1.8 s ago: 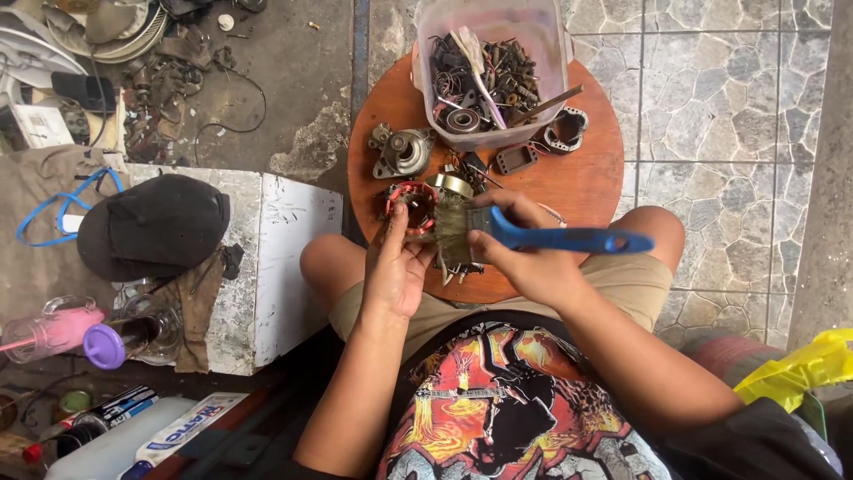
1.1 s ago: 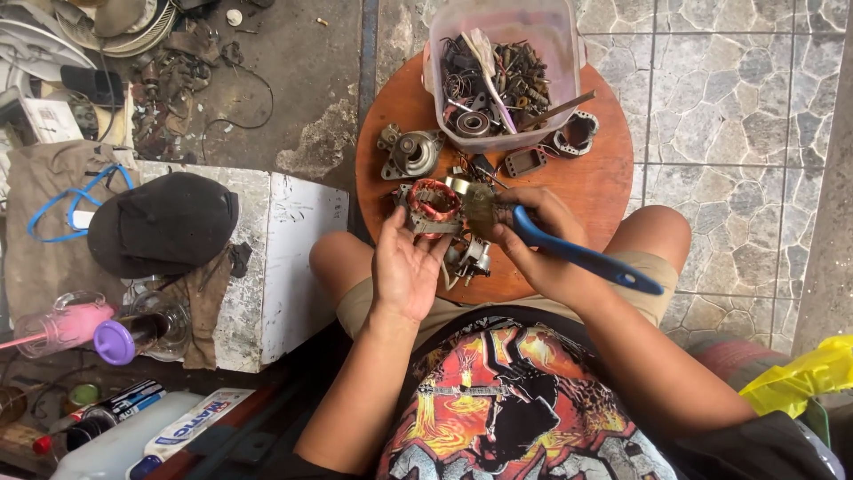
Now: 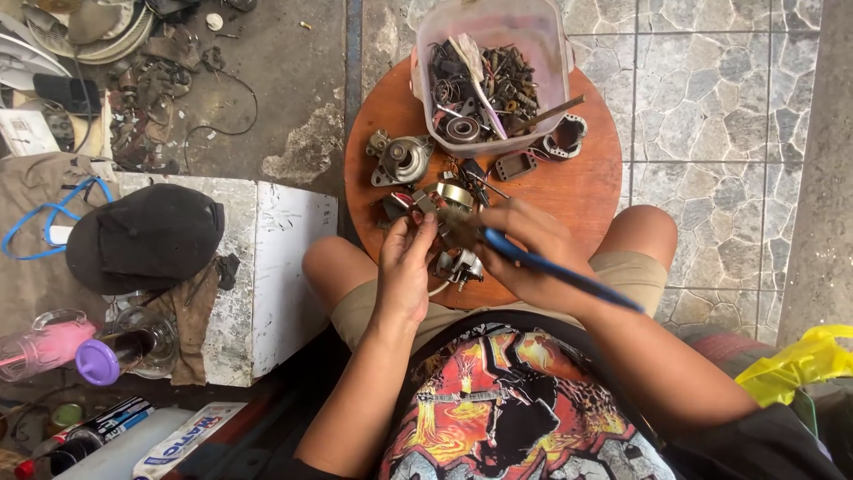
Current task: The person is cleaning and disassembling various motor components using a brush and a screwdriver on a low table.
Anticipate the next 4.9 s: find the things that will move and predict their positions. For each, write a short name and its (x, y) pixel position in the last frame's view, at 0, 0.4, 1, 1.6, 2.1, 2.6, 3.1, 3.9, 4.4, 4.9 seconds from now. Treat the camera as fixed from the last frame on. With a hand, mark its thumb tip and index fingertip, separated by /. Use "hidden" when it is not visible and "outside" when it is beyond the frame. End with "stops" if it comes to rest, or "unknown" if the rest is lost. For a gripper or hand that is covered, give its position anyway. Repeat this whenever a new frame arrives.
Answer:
blue-handled paintbrush: (530, 261) (532, 260) (551, 233) (561, 212) (554, 230) (547, 212) (561, 208) (542, 197) (540, 195) (547, 179)
motor stator with red copper windings: (420, 211) (418, 213) (424, 208) (415, 225) (426, 229) (421, 236) (414, 236) (410, 228) (403, 224) (409, 220)
left hand: (434, 212)/(435, 221) (429, 210)/(424, 224) (447, 218)/(436, 234) (442, 229)/(420, 218) (458, 243)/(431, 225) (451, 250)/(425, 236) (446, 255)/(420, 236) (442, 237)/(421, 216) (425, 225)/(409, 213) (386, 202)/(397, 208)
right hand: (482, 241)/(472, 223) (488, 248)/(480, 231) (485, 218)/(485, 188) (509, 219)/(514, 189) (501, 245)/(494, 224) (508, 225)/(505, 206) (511, 228)/(507, 205) (479, 223)/(478, 197) (489, 223)/(489, 201) (495, 192)/(502, 156)

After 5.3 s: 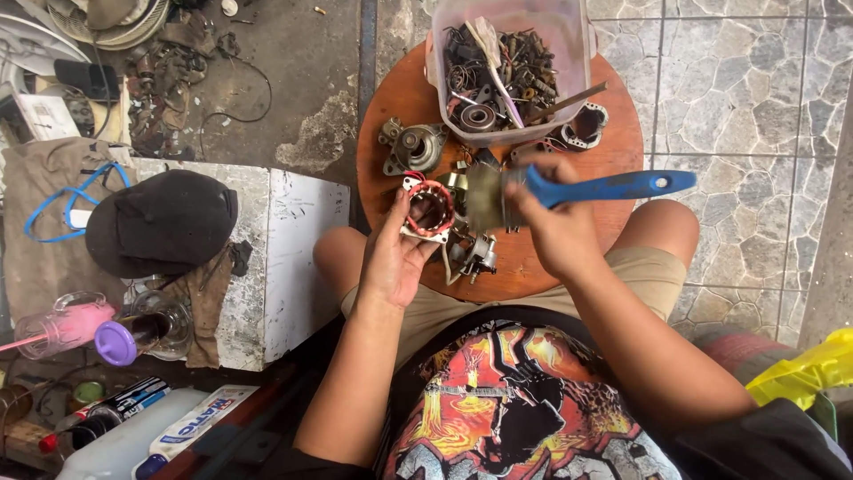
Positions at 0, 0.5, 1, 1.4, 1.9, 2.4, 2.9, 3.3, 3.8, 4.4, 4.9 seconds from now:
blue-handled paintbrush: (562, 193) (525, 255) (539, 250) (550, 206) (567, 202) (557, 216) (545, 235) (506, 257) (518, 258) (563, 232) (485, 234)
motor stator with red copper windings: (428, 209) (435, 197) (427, 194) (426, 192) (432, 195) (429, 194) (419, 193) (422, 196) (416, 199) (404, 206) (426, 219)
left hand: (406, 191)/(418, 197) (406, 201)/(420, 194) (432, 211)/(435, 196) (443, 214)/(439, 196) (451, 220)/(443, 197) (431, 202)/(435, 185) (411, 198)/(412, 194) (406, 193)/(381, 182) (396, 196)/(376, 180) (366, 196)/(375, 180) (389, 193)/(410, 187)
right hand: (500, 189)/(511, 164) (480, 244)/(473, 218) (499, 244)/(492, 223) (485, 204)/(485, 170) (494, 199)/(499, 164) (488, 209)/(486, 177) (494, 228)/(487, 204) (474, 238)/(459, 220) (479, 243)/(471, 229) (506, 225)/(501, 206) (447, 249)/(443, 174)

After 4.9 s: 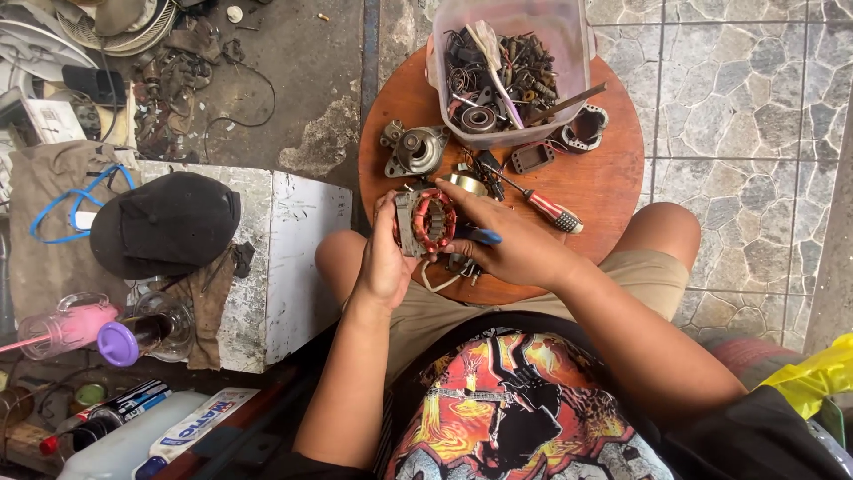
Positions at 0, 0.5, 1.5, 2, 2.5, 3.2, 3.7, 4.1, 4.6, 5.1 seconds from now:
blue-handled paintbrush: (482, 236) (490, 231) (539, 224) (522, 272) (523, 198) (508, 202) (505, 199) (587, 172) (554, 206) (550, 215)
motor stator with red copper windings: (424, 221) (425, 218) (431, 231) (435, 238) (444, 236) (443, 234) (440, 208) (425, 220) (429, 229) (432, 233)
left hand: (387, 196)/(409, 190) (425, 215)/(420, 199) (459, 240)/(436, 212) (452, 238)/(437, 205) (458, 235)/(436, 242) (451, 235)/(440, 235) (424, 210)/(428, 193) (441, 227)/(415, 193) (458, 244)/(430, 203) (466, 250)/(441, 210)
right hand: (445, 251)/(440, 177) (456, 241)/(444, 184) (484, 228)/(479, 197) (471, 268)/(465, 246) (497, 215)/(477, 203) (469, 239)/(458, 207) (455, 233)/(465, 185) (580, 153)/(536, 148) (509, 229)/(507, 198) (509, 225)/(507, 208)

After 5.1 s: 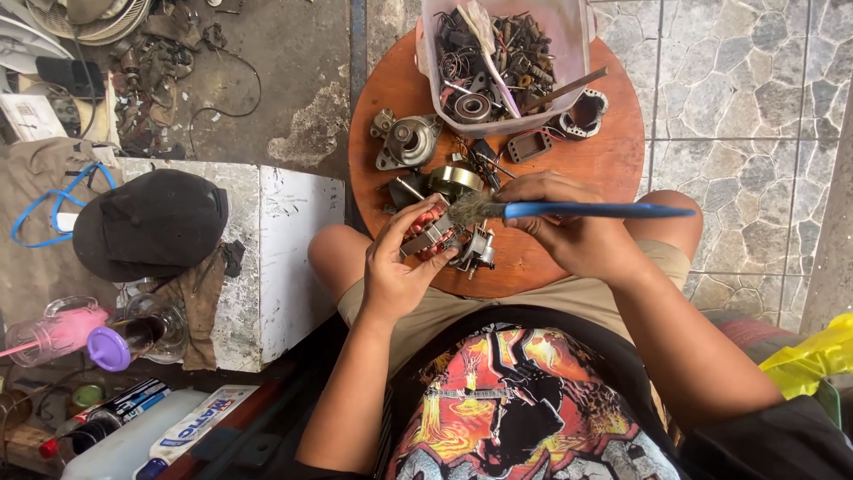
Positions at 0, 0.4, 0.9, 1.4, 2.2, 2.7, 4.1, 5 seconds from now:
blue-handled paintbrush: (549, 209) (557, 202) (540, 210) (528, 235) (539, 205) (528, 225) (578, 167) (545, 206)
motor stator with red copper windings: (426, 229) (426, 231) (429, 230) (425, 229) (431, 228) (427, 233) (400, 207) (418, 201)
left hand: (462, 246)/(435, 205) (450, 250)/(424, 205) (459, 252)/(438, 213) (454, 248)/(433, 209) (461, 248)/(438, 207) (465, 246)/(437, 203) (383, 188)/(388, 192) (396, 186)/(408, 186)
right hand: (506, 220)/(504, 203) (511, 215)/(509, 194) (499, 219)/(495, 202) (481, 239)/(476, 228) (497, 216)/(495, 197) (473, 230)/(474, 211) (524, 178)/(529, 138) (495, 187)/(526, 165)

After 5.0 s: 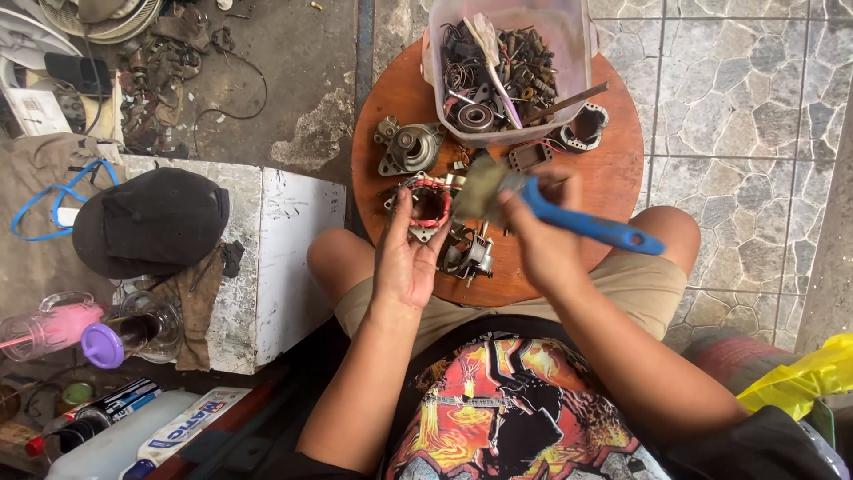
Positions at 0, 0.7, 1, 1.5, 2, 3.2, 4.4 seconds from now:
blue-handled paintbrush: (549, 213) (531, 243) (527, 241) (531, 231) (547, 235) (551, 219) (588, 185)
motor stator with red copper windings: (424, 205) (427, 203) (422, 198) (420, 202) (425, 204) (427, 225) (368, 209)
left hand: (402, 190)/(413, 191) (417, 196)/(420, 197) (436, 205)/(436, 202) (418, 199)/(415, 198) (457, 222)/(415, 208) (432, 226)/(421, 186) (343, 208)/(344, 173)
right hand: (501, 193)/(532, 173) (491, 228)/(490, 199) (478, 224)/(478, 199) (496, 228)/(489, 199) (488, 221)/(484, 186) (502, 207)/(503, 176) (556, 213)/(564, 185)

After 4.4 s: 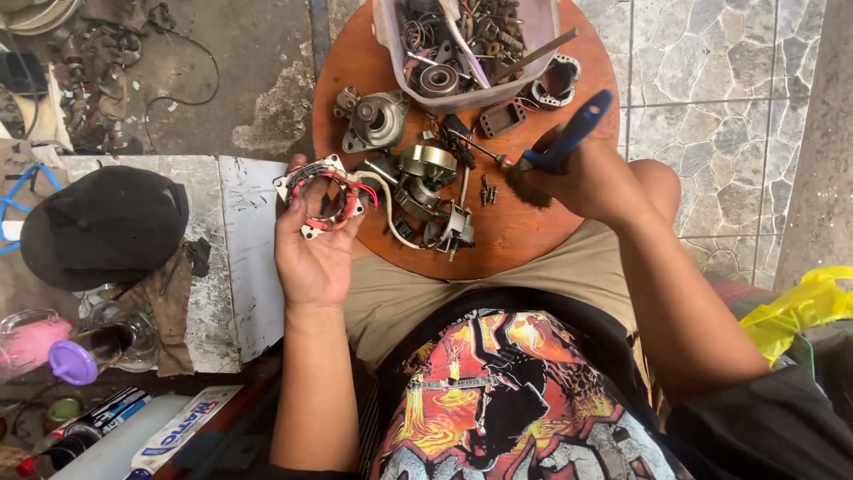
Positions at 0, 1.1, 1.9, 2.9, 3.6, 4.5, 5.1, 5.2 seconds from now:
blue-handled paintbrush: (560, 149) (450, 202) (461, 200) (559, 161) (491, 264) (515, 202) (489, 218) (495, 217)
motor stator with red copper windings: (324, 197) (387, 165) (398, 154) (388, 154) stops
silver motor end housing: (450, 227) (450, 227) (450, 227) (403, 214) (407, 223) (406, 217) (419, 243) (419, 243)
left hand: (299, 199)/(298, 160) (385, 156)/(370, 138) (378, 162)/(371, 135) (359, 179)/(394, 164) (375, 183)/(387, 177) (365, 199)/(377, 175) (423, 226)/(421, 193) (427, 230)/(425, 187)
right hand: (529, 182)/(535, 151) (445, 219)/(472, 215) (470, 219)/(488, 218) (581, 119)/(515, 125) (454, 236)/(427, 215) (454, 222)/(447, 183) (462, 235)/(448, 200) (465, 244)/(447, 213)

